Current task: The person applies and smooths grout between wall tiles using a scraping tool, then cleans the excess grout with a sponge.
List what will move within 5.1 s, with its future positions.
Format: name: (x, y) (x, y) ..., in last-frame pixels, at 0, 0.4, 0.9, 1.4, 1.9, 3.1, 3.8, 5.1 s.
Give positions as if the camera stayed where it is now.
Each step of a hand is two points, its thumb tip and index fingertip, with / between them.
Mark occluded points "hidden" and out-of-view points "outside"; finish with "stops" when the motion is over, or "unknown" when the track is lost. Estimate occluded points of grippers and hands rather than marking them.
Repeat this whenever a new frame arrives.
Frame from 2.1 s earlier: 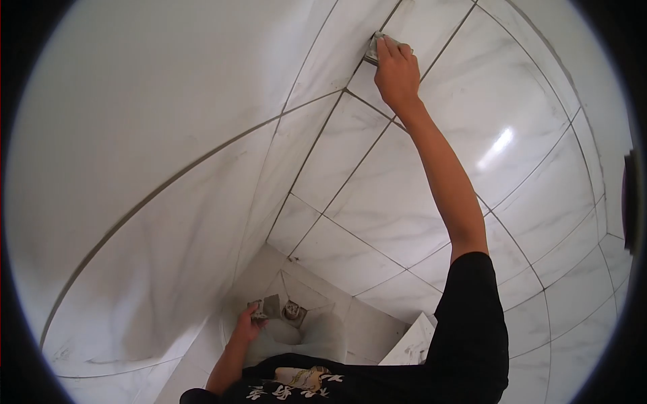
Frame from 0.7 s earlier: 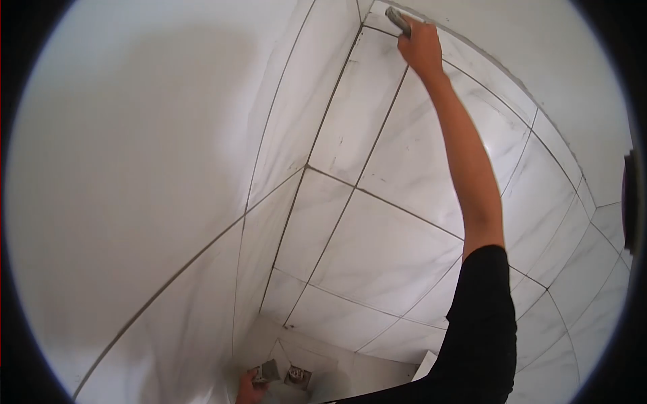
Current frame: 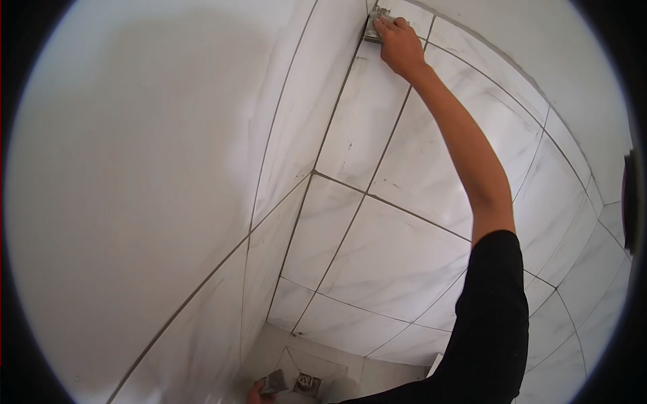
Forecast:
dark rubber grout float: (378, 26) (380, 14) (380, 17) (380, 17) outside (347, 363) (375, 140) (329, 195)
grout-covered putty knife: (272, 383) (273, 383) (275, 382) (276, 383) (273, 382) (313, 369) (291, 389) (282, 389)
left hand: (273, 391)/(270, 383) (277, 388)/(271, 382) (278, 390)/(269, 382) (276, 391)/(267, 381) (276, 390)/(269, 379) (301, 362)/(311, 357) (280, 390)/(286, 388) (269, 389)/(275, 387)
right hand: (385, 38)/(375, 23) (393, 19)/(383, 5) (392, 28)/(378, 13) (391, 27)/(384, 16) (402, 9)/(396, 2) (369, 372)/(351, 359) (391, 163)/(382, 138) (335, 209)/(330, 201)

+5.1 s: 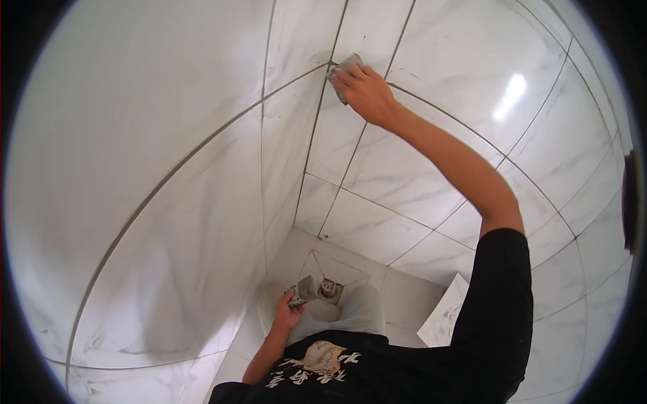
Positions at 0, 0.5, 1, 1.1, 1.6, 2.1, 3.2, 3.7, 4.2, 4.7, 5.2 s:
dark rubber grout float: (344, 77) (391, 94) (440, 303) (429, 314) (459, 342) (389, 320) (434, 307) (444, 303) (458, 290) (462, 294) (465, 293)
grout-covered putty knife: (302, 291) (302, 291) (362, 302) (385, 301) (395, 308) (389, 306) (427, 304) (441, 299) (455, 285) (456, 292) (460, 290)
white tile with grout pile: (445, 314) (445, 314) (445, 314) (445, 314) (445, 314) (445, 314) (479, 321) (482, 329) (484, 325) (486, 320) (486, 316)
left hand: (290, 290)/(296, 288) (290, 293)/(296, 290) (350, 298)/(357, 296) (374, 296)/(380, 296) (384, 303)/(393, 306) (379, 300)/(389, 303) (430, 310)/(426, 303) (442, 292)/(445, 294) (457, 275)/(459, 279) (460, 282)/(461, 288) (464, 280)/(464, 284)
right hand: (351, 90)/(345, 82) (396, 110)/(395, 110) (433, 309)/(443, 293) (426, 321)/(439, 302) (460, 350)/(457, 348) (415, 332)/(402, 327) (483, 349)/(477, 347) (475, 350)/(472, 347) stops

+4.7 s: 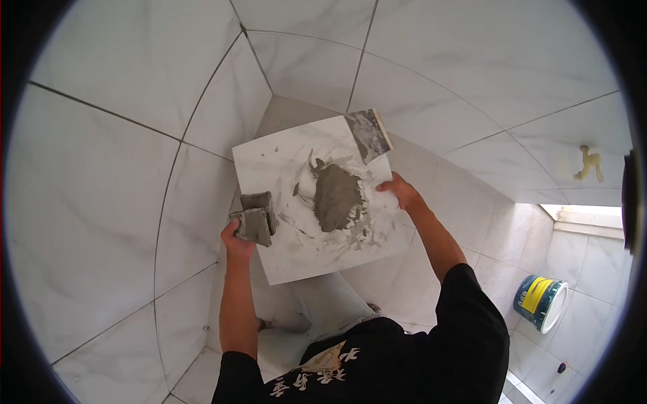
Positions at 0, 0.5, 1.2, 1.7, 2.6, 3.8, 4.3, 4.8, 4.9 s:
dark rubber grout float: (259, 207) (261, 185) (265, 229) (292, 211) (337, 181) (302, 184) (257, 218) (215, 242) (210, 243)
grout-covered putty knife: (252, 225) (253, 200) (265, 239) (289, 218) (330, 184) (297, 192) (260, 230) (210, 252) (206, 250)
white tile with grout pile: (319, 198) (315, 185) (335, 209) (333, 209) (369, 207) (417, 201) (359, 240) (392, 194) (392, 192)
wide scraper with wooden grip: (369, 134) (369, 130) (366, 135) (368, 137) (410, 187) (462, 192) (407, 223) (414, 170) (411, 167)
left hand: (233, 222)/(247, 207) (235, 192)/(244, 186) (247, 241)/(250, 230) unknown
right hand: (378, 188)/(372, 177) (376, 188)/(372, 180) (371, 165)/(365, 175) (371, 154)/(371, 162) (443, 213)/(438, 217) (464, 215)/(462, 223) (278, 219)/(271, 213) (427, 208)/(447, 203) (428, 213)/(446, 208)

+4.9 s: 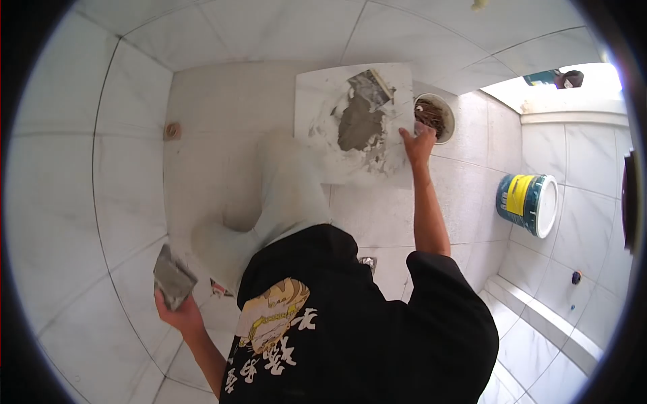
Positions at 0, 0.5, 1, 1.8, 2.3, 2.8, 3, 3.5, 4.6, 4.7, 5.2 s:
dark rubber grout float: (174, 271) (180, 221) (176, 236) (208, 240) (202, 214) (214, 222) (218, 208) (181, 269) (152, 146) (154, 148) (159, 152)
grout-covered putty knife: (174, 282) (175, 231) (172, 248) (205, 256) (223, 251) (167, 271) (166, 263) (162, 258) (176, 245) stops
white tile with grout pile: (354, 124) (356, 127) (425, 125) stops
wide scraper with wooden grip: (371, 88) (368, 89) (455, 104) (444, 91) (444, 91) (444, 91) (444, 91) (444, 91) hidden hidden hidden
left hand: (156, 294)/(160, 273) (156, 236)/(164, 223) (154, 254)/(160, 237) (183, 263)/(190, 242) (196, 259)/(203, 240) (152, 278)/(161, 265) (150, 270)/(159, 257) (144, 260)/(156, 250) (169, 245)/(175, 241) stops
right hand: (403, 136)/(423, 125) (410, 144)/(412, 156) (474, 161)/(466, 172) (483, 137)/(482, 141) (231, 226)/(221, 208) (215, 199)/(203, 196) (224, 182)/(206, 193) (190, 274)/(175, 241) (148, 148)/(153, 141) (150, 150)/(157, 141) (155, 152)/(161, 150)

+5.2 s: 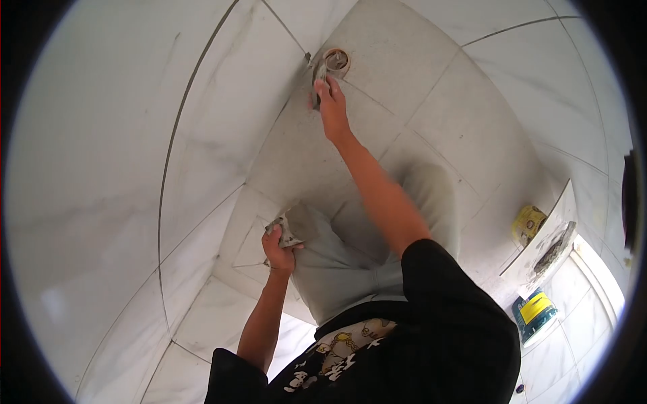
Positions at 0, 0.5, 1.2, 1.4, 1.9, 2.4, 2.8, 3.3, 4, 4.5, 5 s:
dark rubber grout float: (318, 83) (324, 80) (323, 73) (319, 68) (324, 85) (311, 63) (316, 71) (314, 52) (320, 76) (311, 33) (352, 352)
grout-covered putty knife: (292, 226) (293, 226) (290, 225) (291, 226) (291, 226) (289, 224) (289, 225) (290, 223) (292, 224) (291, 232) (286, 289)
left hand: (275, 225)/(286, 219) (274, 225)/(286, 219) (277, 224)/(284, 216) (276, 225)/(284, 218) (275, 226)/(284, 217) (274, 225)/(283, 218) (275, 225)/(285, 218) (276, 226)/(283, 219) (276, 226)/(282, 219) (275, 234)/(280, 224) (270, 291)/(284, 272)
right hand: (318, 82)/(318, 78) (331, 78)/(322, 87) (330, 66)/(321, 75) (324, 67)/(323, 64) (337, 74)/(323, 83) (314, 48)/(309, 55) (325, 52)/(317, 59) (329, 35)/(320, 42) (327, 67)/(317, 74) (327, 8)/(301, 26) (371, 357)/(343, 348)

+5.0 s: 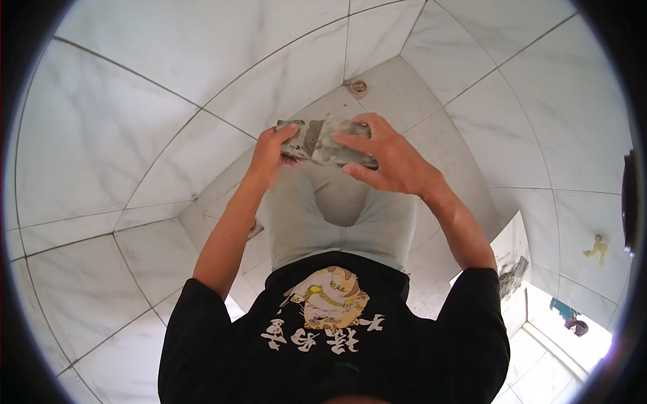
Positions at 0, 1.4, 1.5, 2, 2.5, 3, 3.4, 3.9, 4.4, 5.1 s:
dark rubber grout float: (344, 143) (354, 76) (353, 71) (369, 57) (352, 66) (370, 34) (350, 61) (374, 7) (357, 90) (348, 92)
grout-covered putty knife: (298, 139) (296, 158) stops
left hand: (295, 125)/(302, 131) (289, 153)/(293, 157) (288, 154)/(291, 157) (289, 154)/(291, 157) (289, 152)/(291, 155) (288, 151)/(291, 155) (290, 149)/(292, 152) (288, 152)/(292, 156) stops
right hand: (352, 166)/(341, 134) (362, 70)/(352, 74) (364, 64)/(352, 67) (375, 53)/(365, 57) (362, 59)/(348, 62) (374, 27)/(365, 36) (359, 54)/(346, 60) (391, 2)/(369, 4) (363, 89)/(353, 88) (356, 89)/(345, 93)

